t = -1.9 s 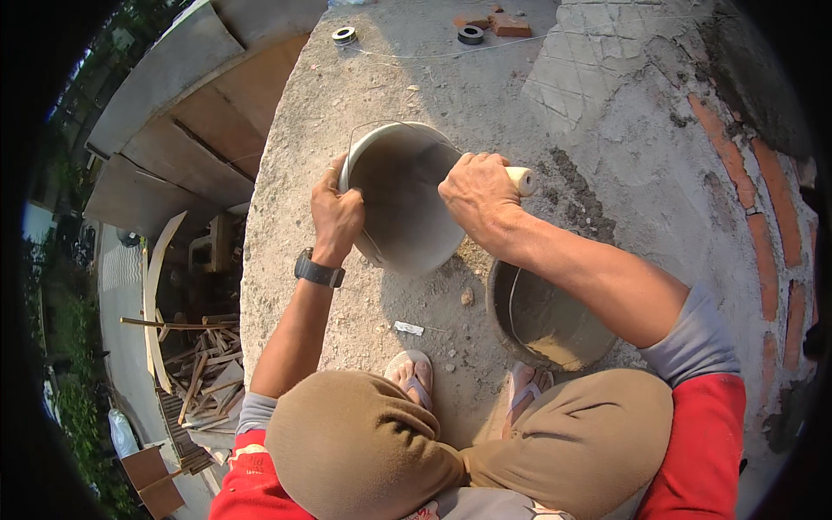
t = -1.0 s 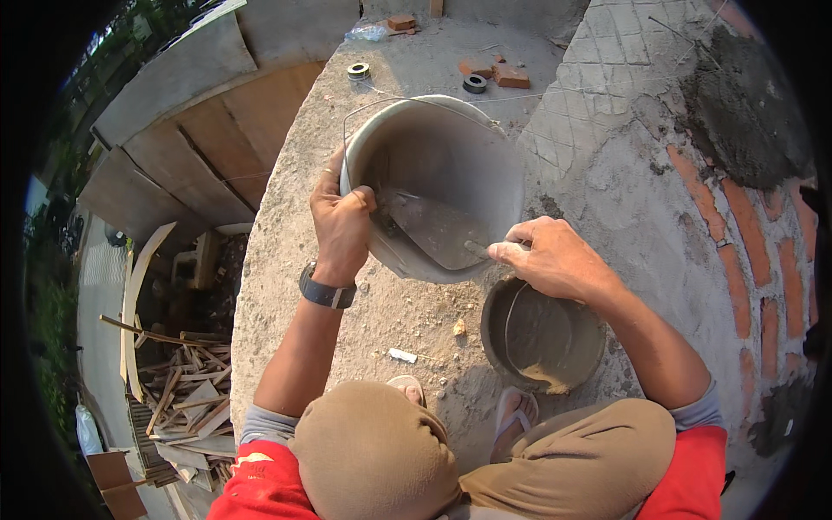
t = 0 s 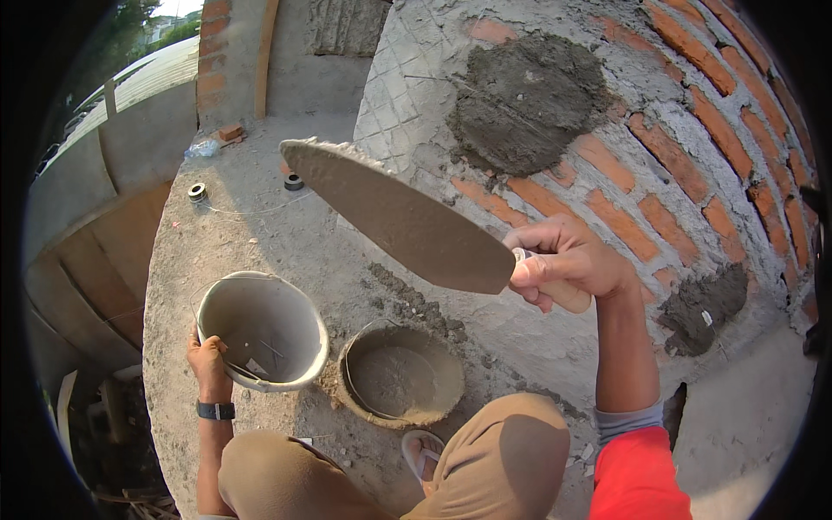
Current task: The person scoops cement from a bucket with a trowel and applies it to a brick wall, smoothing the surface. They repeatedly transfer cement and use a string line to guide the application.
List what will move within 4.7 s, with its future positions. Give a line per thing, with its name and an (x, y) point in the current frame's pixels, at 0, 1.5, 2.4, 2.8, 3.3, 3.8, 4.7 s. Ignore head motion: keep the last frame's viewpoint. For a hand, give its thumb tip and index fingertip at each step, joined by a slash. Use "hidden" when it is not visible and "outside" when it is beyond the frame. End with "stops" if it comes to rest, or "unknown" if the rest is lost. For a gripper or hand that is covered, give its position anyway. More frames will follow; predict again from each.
steel trowel with pale handle: (422, 234) (522, 170) (518, 145) (536, 158) (490, 129) (453, 317) (418, 381)
left hand: (219, 342)/(207, 316) (203, 347)/(204, 348) (208, 355)/(208, 354) (209, 358)/(208, 356) (205, 355)/(202, 349) (169, 366)/(165, 359) (354, 373)/(341, 335)
right hand: (512, 252)/(513, 268) (558, 205)/(557, 222) (544, 191)/(547, 213) (567, 202)/(568, 221) (563, 207)/(558, 220) (510, 319)/(521, 314) (463, 370)/(461, 361)

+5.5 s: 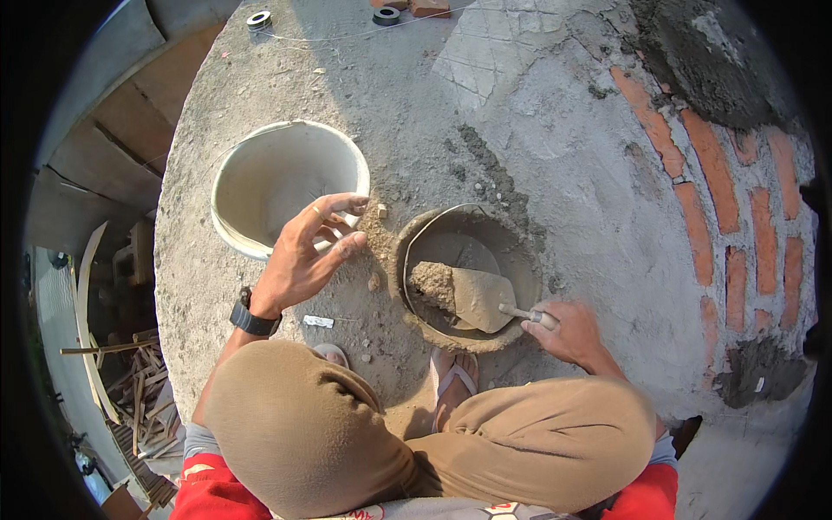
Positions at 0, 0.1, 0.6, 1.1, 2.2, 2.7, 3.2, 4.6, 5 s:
steel trowel with pale handle: (478, 299) (495, 298) (658, 165) (772, 182) (724, 115) (697, 90) (758, 162) (705, 109) (742, 171)
left hand: (361, 241)/(360, 200) (315, 219)/(313, 184) (213, 206)/(229, 194) (163, 233)/(173, 216) (181, 222)/(188, 206) (178, 234)/(176, 216) (181, 234)/(178, 220) (193, 235)/(185, 221) (201, 232)/(194, 218)
right hand: (526, 330)/(535, 320) (538, 338)/(550, 332) (685, 258)/(687, 259) (769, 223)/(750, 240) (769, 236)/(749, 242) (718, 154)/(706, 175) (764, 232)/(766, 246) (713, 172)/(709, 186) (750, 243)/(758, 251)

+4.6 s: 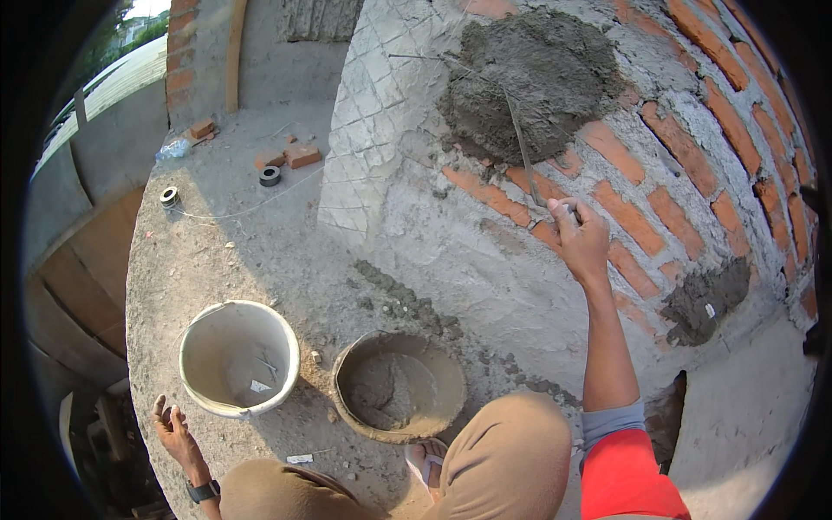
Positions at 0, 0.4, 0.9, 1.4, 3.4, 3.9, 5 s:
steel trowel with pale handle: (524, 156) (564, 184) (561, 120) (560, 130) (512, 341) (469, 344) (489, 342)
left hand: (172, 407)/(161, 395) (177, 404)/(167, 393) (175, 410)/(165, 399) (174, 411)/(165, 400) (257, 353)/(251, 344) (245, 389)/(248, 369) (299, 473)/(292, 464)
right hand: (550, 203)/(556, 214) (604, 235)/(618, 233) (577, 167)/(573, 189) (598, 168)/(596, 190) (547, 352)/(547, 357) (501, 367)/(504, 368) (518, 363)/(519, 364)

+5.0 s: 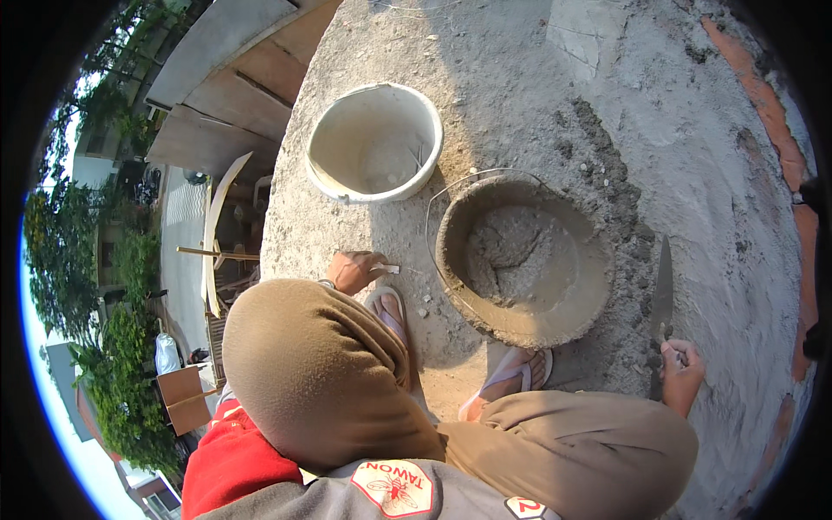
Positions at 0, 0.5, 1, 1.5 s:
steel trowel with pale handle: (663, 296) (642, 325) (637, 289) (584, 367)
narrow white tile strip: (387, 268) (349, 83) hidden hidden
left hand: (386, 279)/(386, 267) (346, 88)/(365, 93) unknown
right hand: (666, 347)/(667, 349) (660, 373)/(663, 370) (662, 326)/(678, 315) unknown

